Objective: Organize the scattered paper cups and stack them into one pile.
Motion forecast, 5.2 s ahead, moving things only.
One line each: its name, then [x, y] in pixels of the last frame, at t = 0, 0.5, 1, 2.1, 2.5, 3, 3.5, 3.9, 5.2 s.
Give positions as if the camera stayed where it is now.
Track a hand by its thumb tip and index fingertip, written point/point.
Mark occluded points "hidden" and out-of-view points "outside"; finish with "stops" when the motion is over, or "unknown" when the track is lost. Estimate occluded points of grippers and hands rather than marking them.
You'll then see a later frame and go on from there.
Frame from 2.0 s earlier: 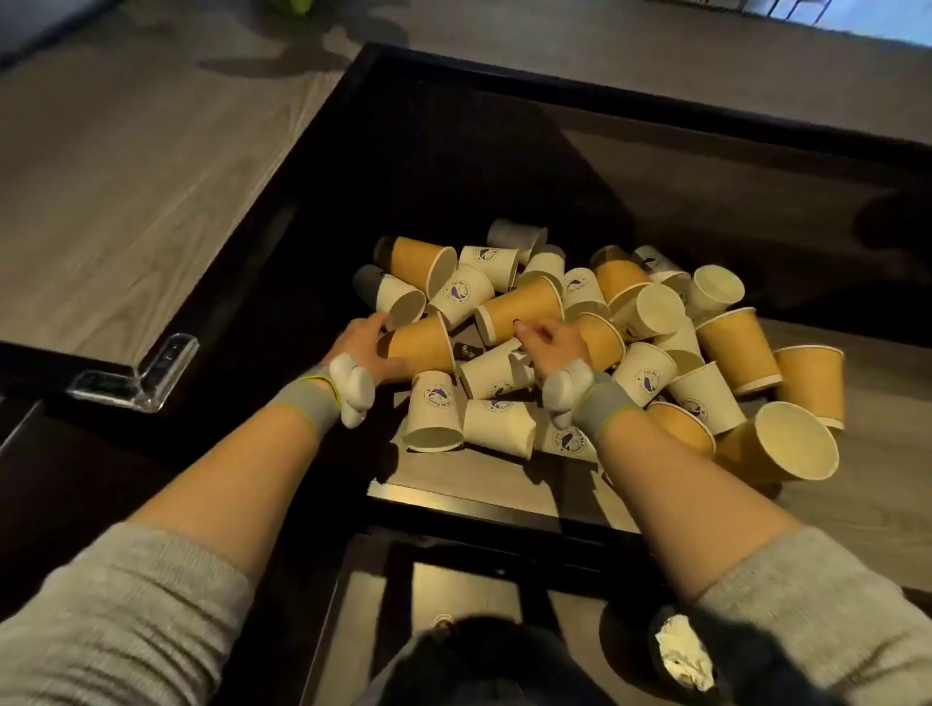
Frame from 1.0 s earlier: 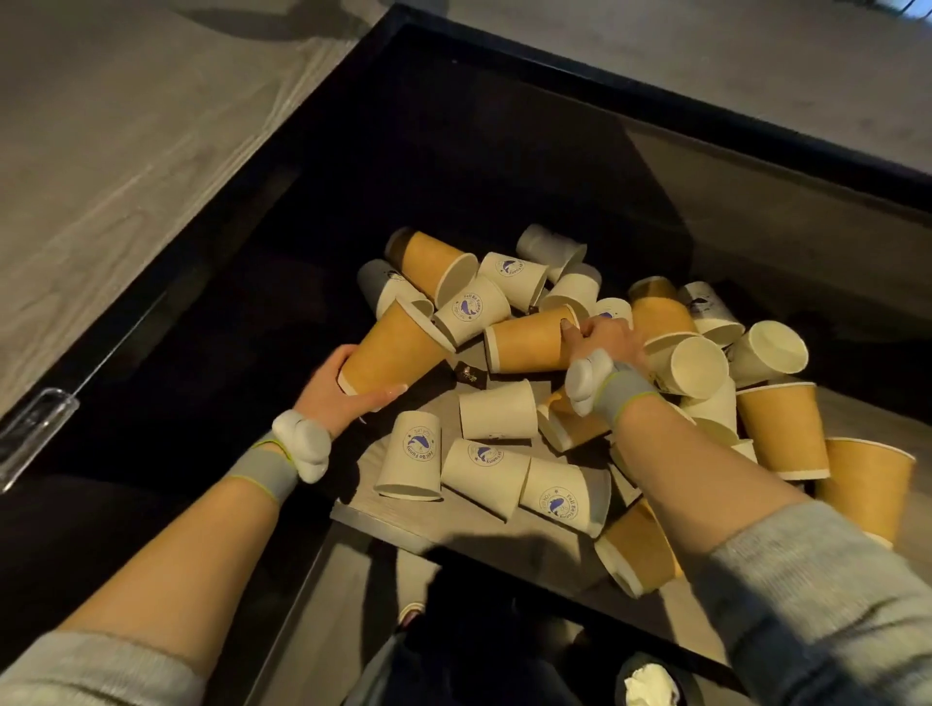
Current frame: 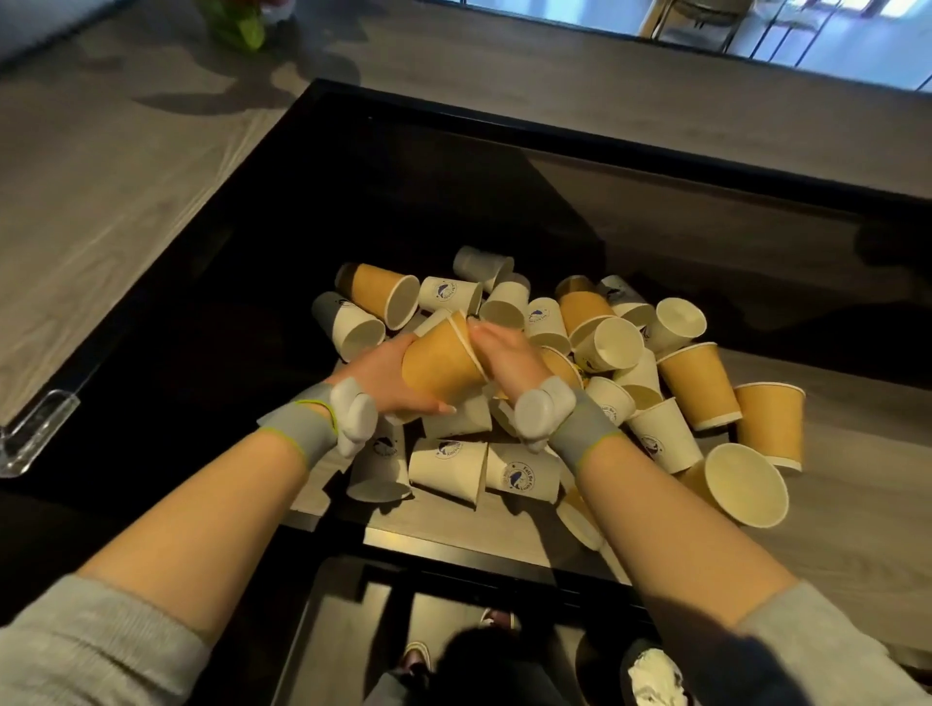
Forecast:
brown paper cup: [438, 364] [420, 361] [453, 345] [349, 356] [372, 342] [456, 338] [468, 330] [452, 336] [480, 332]
brown paper cup: [467, 346] [456, 331] [493, 316] hidden hidden hidden hidden hidden hidden
brown paper cup: [561, 370] [531, 392] [538, 296] [372, 299] [397, 287] hidden hidden hidden hidden
brown paper cup: [379, 293] [379, 293] [379, 293] [372, 284] [411, 253] [491, 296] [522, 298] [501, 295] [541, 308]
brown paper cup: [584, 309] [584, 309] [584, 309] [584, 309] [584, 309] [584, 309] [583, 306] [579, 310] [588, 278]
left hand: [455, 409]/[428, 337] [461, 400]/[418, 352] [485, 382]/[439, 331] [371, 372]/[335, 344] [392, 358]/[355, 327] [476, 365]/[447, 321] [492, 359]/[461, 309] [487, 346]/[450, 306] [496, 366]/[477, 298]
right hand: [472, 320]/[449, 328] [542, 350]/[558, 374] [569, 264]/[565, 294] [386, 274]/[384, 282] [448, 227]/[446, 226] [501, 270]/[493, 296] [588, 290]/[596, 274] [581, 330]/[560, 273] [630, 248]/[585, 264]

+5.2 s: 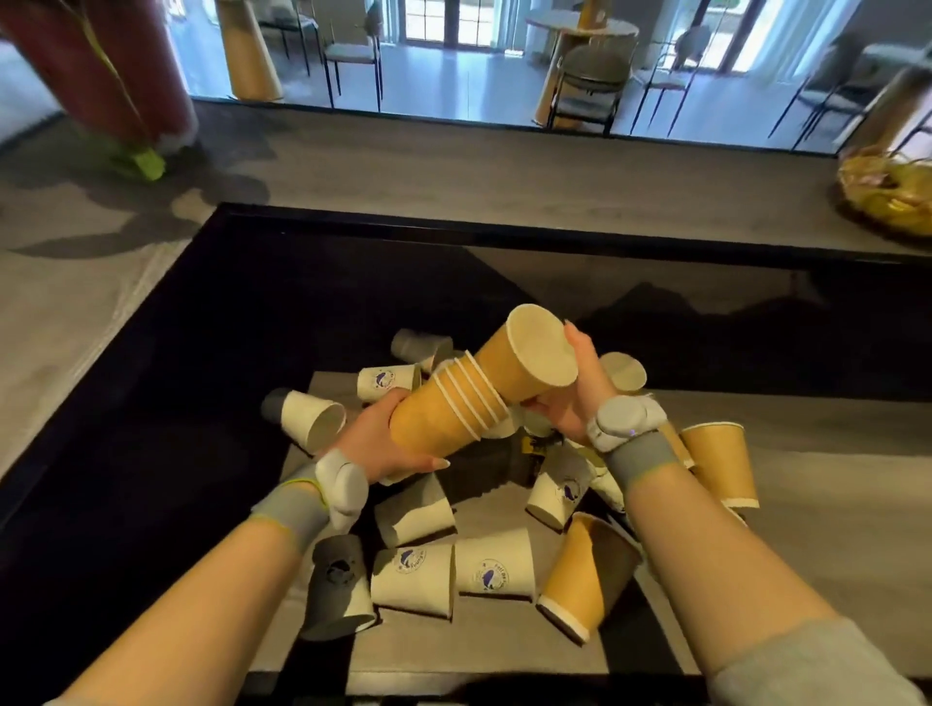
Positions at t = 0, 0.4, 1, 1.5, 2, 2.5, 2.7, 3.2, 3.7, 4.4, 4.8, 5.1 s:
brown paper cup: [428, 421] [466, 417] [488, 485] stops
brown paper cup: [524, 355] [509, 361] [496, 425] [503, 429] [503, 429] [503, 429] [503, 429] [503, 429] hidden hidden hidden hidden
brown paper cup: [588, 575] [588, 575] [588, 575] [588, 575] [588, 575] [609, 564] [615, 572] [653, 408] [522, 395] hidden hidden hidden
brown paper cup: [700, 545] [700, 545] [700, 545] [700, 545] [700, 545] [713, 573] [746, 525] [717, 386] [542, 330] [509, 409] stops
brown paper cup: [674, 444] [674, 444] [674, 444] [674, 444] [674, 444] [674, 444] [674, 444] [674, 444] [674, 444] [674, 444] [641, 425] [674, 417]
left hand: [446, 464]/[418, 391] [492, 448]/[469, 365] [484, 382]/[476, 402] [477, 393]/[469, 384] [607, 517]/[583, 498] [649, 609]/[579, 538] [665, 614]/[593, 544] [725, 467]/[650, 375] [509, 318]/[510, 315] [468, 392]/[459, 389] [443, 380]/[435, 385] [477, 338]/[452, 338]
right hand: [558, 325]/[520, 341] [538, 334]/[514, 333] [536, 397]/[516, 393] [541, 385]/[519, 390] [654, 482]/[657, 469] [692, 560]/[687, 494] [753, 482]/[743, 440] [720, 345]/[666, 342] [578, 287]/[538, 293] [606, 384]/[623, 358] [624, 440]/[668, 372] [641, 411]/[706, 357]

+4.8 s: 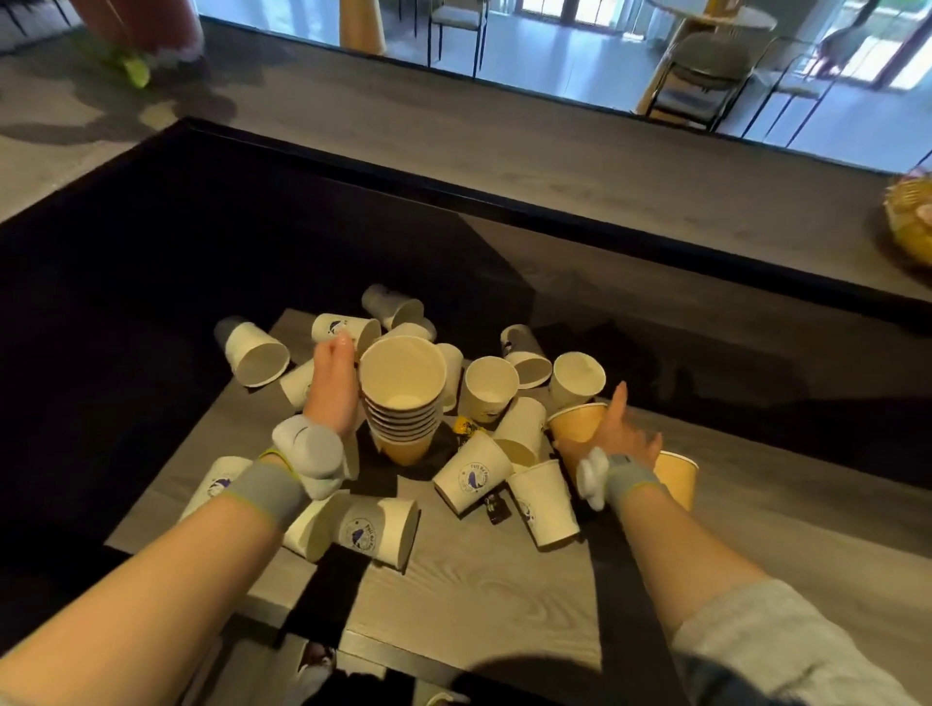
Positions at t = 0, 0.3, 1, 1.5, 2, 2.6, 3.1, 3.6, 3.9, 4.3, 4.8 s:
brown paper cup: [405, 450] [405, 450] [405, 450] [405, 450] [405, 450] [400, 448] [402, 429] [384, 242] [330, 141] [292, 86] [303, 87]
brown paper cup: [578, 432] [601, 429] [397, 331] [399, 364] [399, 364] hidden hidden hidden hidden hidden hidden
brown paper cup: [674, 479] [674, 479] [674, 479] [644, 487] [475, 305] [391, 354] [407, 320] [390, 9] outside outside outside
left hand: [344, 328]/[353, 336] [377, 290]/[370, 291] [432, 324]/[383, 244] [402, 340]/[389, 297] [339, 295]/[378, 295] [358, 331]/[376, 324] [378, 301]/[401, 319] outside/[420, 49] outside outside unknown
right hand: [556, 444]/[626, 384] [567, 414]/[658, 374] [589, 377]/[633, 335] [620, 481]/[683, 433] [437, 315]/[501, 259] [411, 353]/[422, 306] [439, 316]/[434, 303] outside/[438, 45] outside outside outside

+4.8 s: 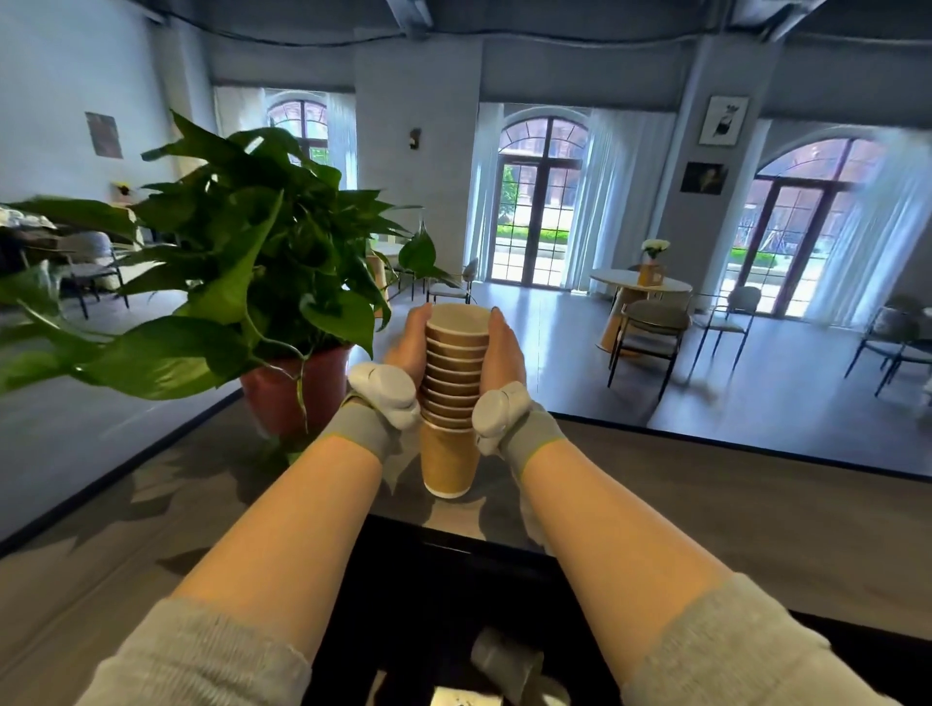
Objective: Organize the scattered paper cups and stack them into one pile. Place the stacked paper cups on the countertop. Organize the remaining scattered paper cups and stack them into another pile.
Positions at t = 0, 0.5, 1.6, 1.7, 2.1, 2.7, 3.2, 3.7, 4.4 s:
right hand: [494, 318]/[492, 325] [497, 316]/[478, 333] outside outside outside outside outside outside outside

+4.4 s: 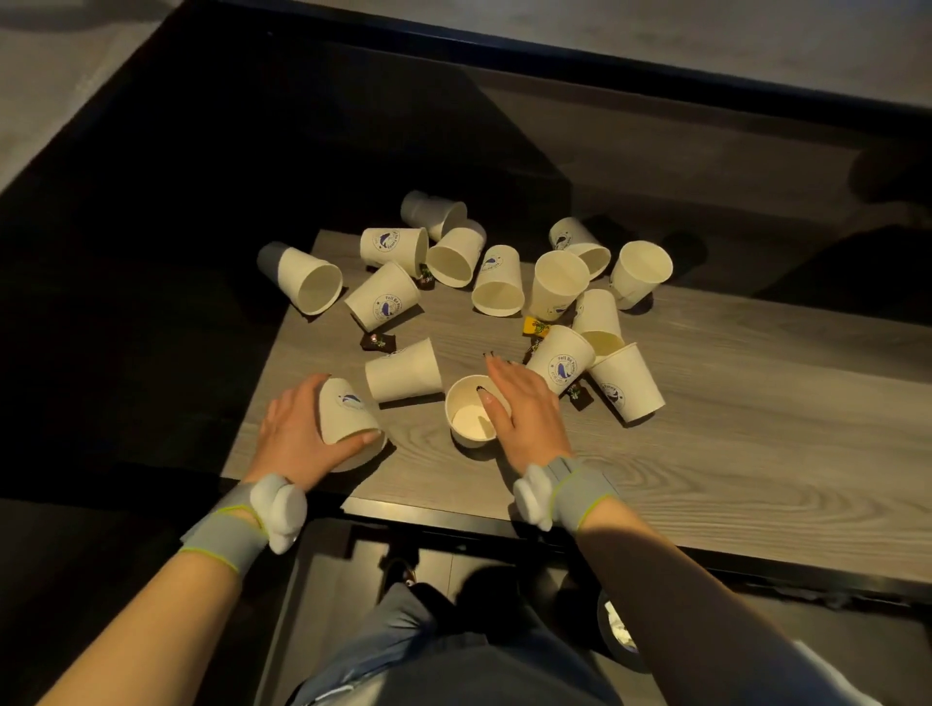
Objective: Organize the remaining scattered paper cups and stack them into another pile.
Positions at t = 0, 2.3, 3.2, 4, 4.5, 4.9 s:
white paper cup with logo: [559, 360] [488, 359] [500, 384] [500, 384] hidden hidden
white paper cup with logo: [626, 383] [626, 383] [613, 379] [634, 363] [510, 380] [476, 353]
white paper cup with logo: [403, 373] [403, 373] [403, 373] [403, 373] [403, 373] [427, 369]
left hand: [373, 436]/[333, 375] [453, 362]/[454, 369] [476, 356]/[476, 360] [482, 353]/[490, 361] [414, 351]/[409, 330] [450, 377]/[430, 351]
right hand: [483, 393]/[488, 355] [513, 360]/[519, 375] [592, 378]/[609, 342] [595, 353]/[629, 329] [474, 413]/[494, 343] [473, 397]/[494, 345]

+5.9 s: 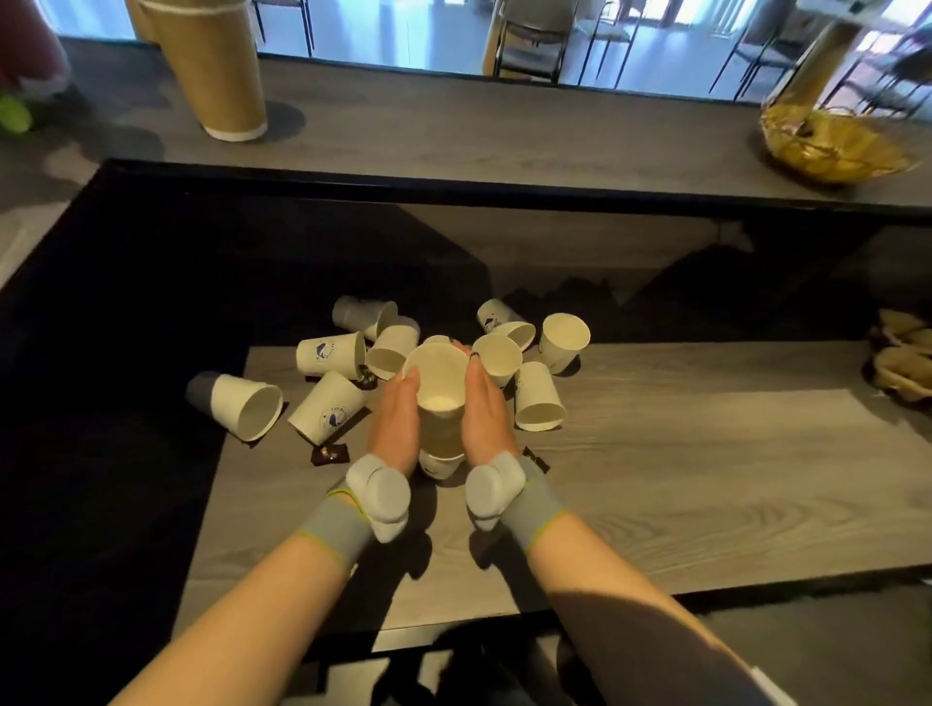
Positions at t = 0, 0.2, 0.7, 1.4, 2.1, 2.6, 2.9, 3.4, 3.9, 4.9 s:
white paper cup with logo: [441, 466] [441, 466] [441, 458] [453, 437] stops
white paper cup with logo: [438, 380] [435, 411] [439, 422] [452, 401] [452, 401] [452, 401] hidden hidden hidden hidden
white paper cup with logo: [537, 396] [537, 396] [537, 396] [537, 396] [537, 389] [539, 356] [447, 394] [428, 392] [428, 392] hidden
white paper cup with logo: [326, 408] [326, 408] [326, 408] [326, 408] [326, 408] [326, 408] [326, 408] [339, 394] [336, 393] [464, 378]
left hand: [419, 360]/[436, 362] [411, 382]/[428, 375] [413, 400]/[418, 401] [428, 385]/[426, 380] [428, 382]/[427, 379] [411, 375]/[432, 379] [362, 388]/[384, 389] [354, 395]/[319, 378] [354, 382]/[324, 387] [395, 353]/[430, 369]
right hand: [470, 359]/[450, 341] [459, 388]/[447, 376] [454, 406]/[447, 388] [539, 427]/[557, 381] [516, 421]/[518, 384] [536, 363]/[552, 334] [448, 382]/[441, 328] [421, 401]/[428, 387] [418, 396]/[426, 377] [451, 376]/[447, 320]

